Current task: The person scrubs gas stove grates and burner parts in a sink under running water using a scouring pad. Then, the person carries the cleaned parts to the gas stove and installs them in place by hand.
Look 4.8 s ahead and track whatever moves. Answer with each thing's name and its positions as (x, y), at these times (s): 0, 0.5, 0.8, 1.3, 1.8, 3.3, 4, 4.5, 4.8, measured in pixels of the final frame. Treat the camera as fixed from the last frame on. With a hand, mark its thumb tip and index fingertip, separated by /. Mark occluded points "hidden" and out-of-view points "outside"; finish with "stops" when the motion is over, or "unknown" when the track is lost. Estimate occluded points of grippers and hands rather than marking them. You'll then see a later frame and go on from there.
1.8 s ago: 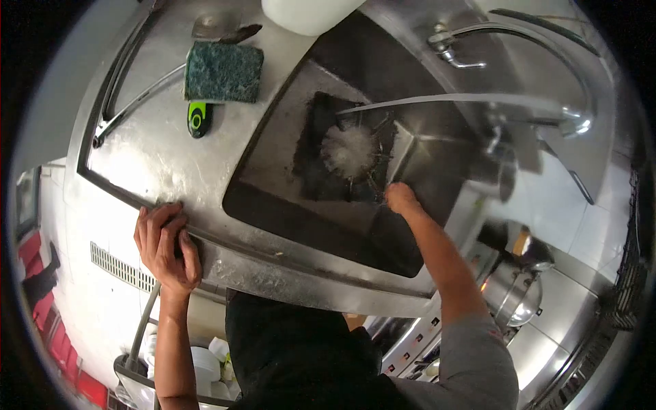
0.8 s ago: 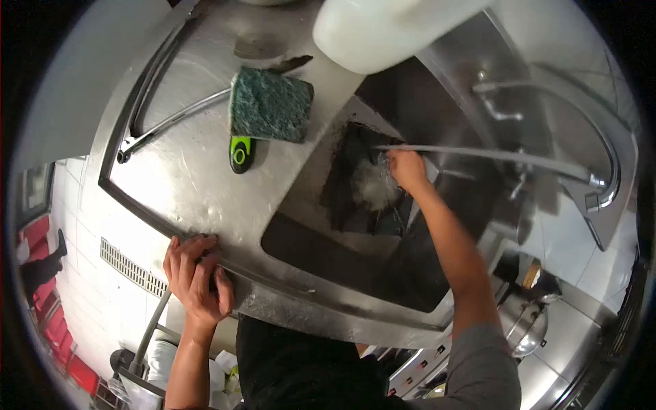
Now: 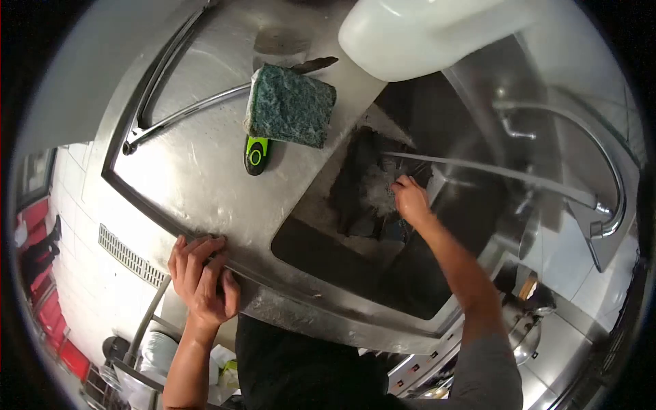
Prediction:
steel wool scourer: (393, 187) (367, 198) (375, 224) (389, 267) (474, 279) stops
left hand: (225, 272)/(221, 257) (225, 270)/(222, 256) (225, 271)/(223, 258) (224, 269)/(227, 256) (220, 264)/(223, 252) (392, 200)/(391, 189) unknown
right hand: (392, 194)/(389, 189) (376, 205)/(371, 198) (345, 227)/(344, 223) (393, 270)/(393, 261) (478, 290)/(489, 280) (542, 207)/(543, 192) (402, 326)/(419, 321) stops

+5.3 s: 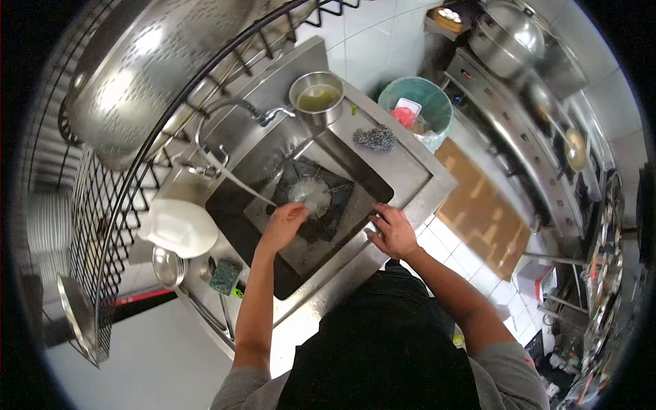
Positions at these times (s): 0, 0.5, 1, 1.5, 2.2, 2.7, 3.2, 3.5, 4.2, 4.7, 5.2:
black square stove grate: (312, 197) (310, 200) (308, 202) (307, 197) (317, 193) (330, 199) (324, 183) (393, 197) (536, 255) (567, 257) (580, 246)
left hand: (306, 214)/(305, 209) (293, 199)/(275, 189) (284, 202)/(270, 193) (286, 200)/(274, 192) (311, 202)/(305, 207) (303, 212)/(302, 215) (283, 206)/(286, 200) (339, 196)/(345, 194) (531, 227)/(524, 227) (557, 252)/(558, 233) (575, 234)/(578, 224)
right hand: (372, 233)/(374, 218) (374, 234)/(375, 216) (374, 231)/(375, 214) (374, 231)/(372, 215) (374, 230)/(376, 216) (375, 232)/(378, 218) (355, 194)/(367, 157) (413, 207)/(422, 171) (549, 271)/(554, 254) (576, 272)/(579, 260) (583, 260)/(586, 253)

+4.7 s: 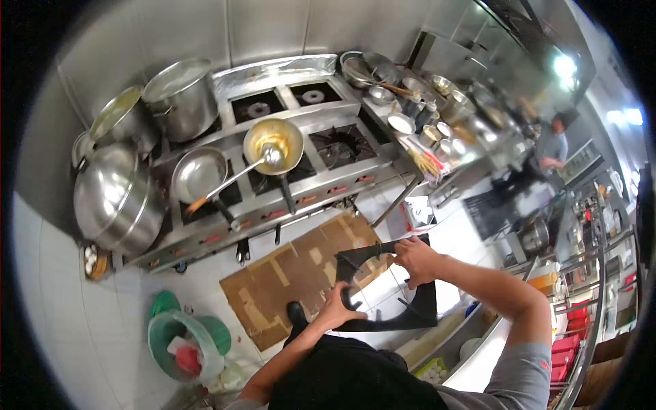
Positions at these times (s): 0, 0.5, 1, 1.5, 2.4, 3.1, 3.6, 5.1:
black square stove grate: (385, 285) (389, 218) (352, 151) (342, 142) (349, 135) (343, 138) (341, 142) (313, 92)
left hand: (366, 315)/(347, 283) (366, 232)/(358, 213) (344, 167)/(335, 155) (339, 155)/(326, 146) (323, 215)/(315, 218) (342, 152)/(331, 140) (339, 156)/(329, 147) (310, 100)/(301, 95)
right hand: (413, 286)/(402, 265) (410, 221)/(404, 205) (371, 155)/(362, 146) (355, 139)/(347, 133) (393, 165)/(391, 164) (361, 147)/(358, 135) (360, 154)/(357, 142) (329, 96)/(330, 90)

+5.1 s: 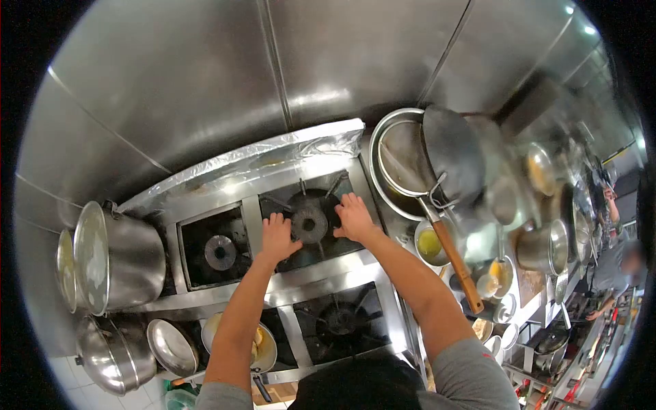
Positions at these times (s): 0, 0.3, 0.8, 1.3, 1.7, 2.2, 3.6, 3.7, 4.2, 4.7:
black square stove grate: (341, 323) (341, 323) (341, 323) (341, 323) (341, 323) (335, 336) (340, 339) (340, 336) (342, 327) (341, 325)
left hand: (300, 243)/(286, 228) (297, 245)/(285, 227) (288, 251)/(274, 223) (305, 289)/(292, 268) (338, 351)/(331, 329) (317, 395)/(313, 397) (316, 402)/(303, 391) (322, 388)/(308, 376) (334, 349)/(322, 333) (329, 341)/(323, 336)
right hand: (336, 234)/(341, 214) (335, 234)/(336, 214) (338, 237)/(340, 210) (355, 279)/(356, 264) (366, 340)/(363, 324) (354, 377)/(357, 370) (367, 356)/(371, 343) (365, 347)/(368, 332) (363, 337)/(364, 321) (365, 337)/(366, 318)

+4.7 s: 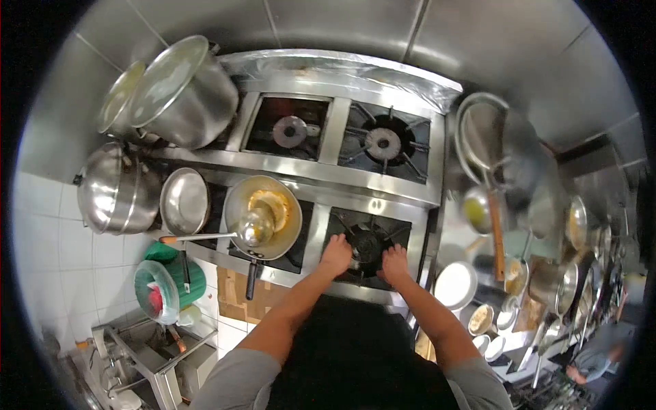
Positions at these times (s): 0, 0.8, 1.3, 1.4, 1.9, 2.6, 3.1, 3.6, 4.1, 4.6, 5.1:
black square stove grate: (366, 247) (367, 249) (379, 242) (373, 224) (299, 130) (287, 124) stops
left hand: (346, 259)/(343, 251) (345, 266)/(344, 247) (351, 251)/(348, 229) (343, 231)/(342, 209) (275, 148)/(272, 130) (265, 137)/(264, 123) (266, 136)/(264, 121) (269, 132)/(267, 117) (272, 134)/(263, 110) (273, 133)/(262, 110) (197, 206)/(192, 196)
right hand: (378, 274)/(387, 256) (377, 278)/(389, 261) (395, 268)/(413, 251) (393, 252)/(410, 235) (317, 152)/(334, 136) (299, 142)/(313, 130) (298, 144)/(311, 131) (298, 144)/(310, 129) (296, 144)/(319, 115) (296, 144)/(320, 116) (364, 267)/(371, 263)

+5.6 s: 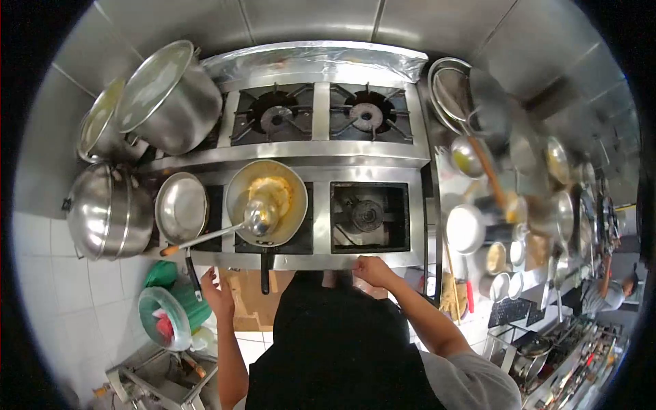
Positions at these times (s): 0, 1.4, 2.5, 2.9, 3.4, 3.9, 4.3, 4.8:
steel ladle with wooden handle: (228, 231) (194, 222) (132, 283) (159, 366) (160, 370) (154, 262) (169, 230) (172, 235)
yellow-stained pan with black handle: (266, 203) (273, 204) (182, 212) (182, 265) (152, 301) (177, 209) (177, 204) (175, 204)
left hand: (220, 279)/(211, 271) (184, 248)/(181, 250) (142, 315)/(142, 317) (186, 388)/(190, 393) (183, 395)/(184, 399) (159, 290)/(153, 292) (167, 251)/(162, 254) (162, 244)/(169, 253)
right hand: (354, 273)/(358, 268) (268, 278)/(274, 282) (213, 273)/(223, 267) (233, 290)/(237, 287) (198, 340)/(212, 336) (186, 271)/(199, 273) (180, 263)/(195, 269) (202, 271)/(207, 271)

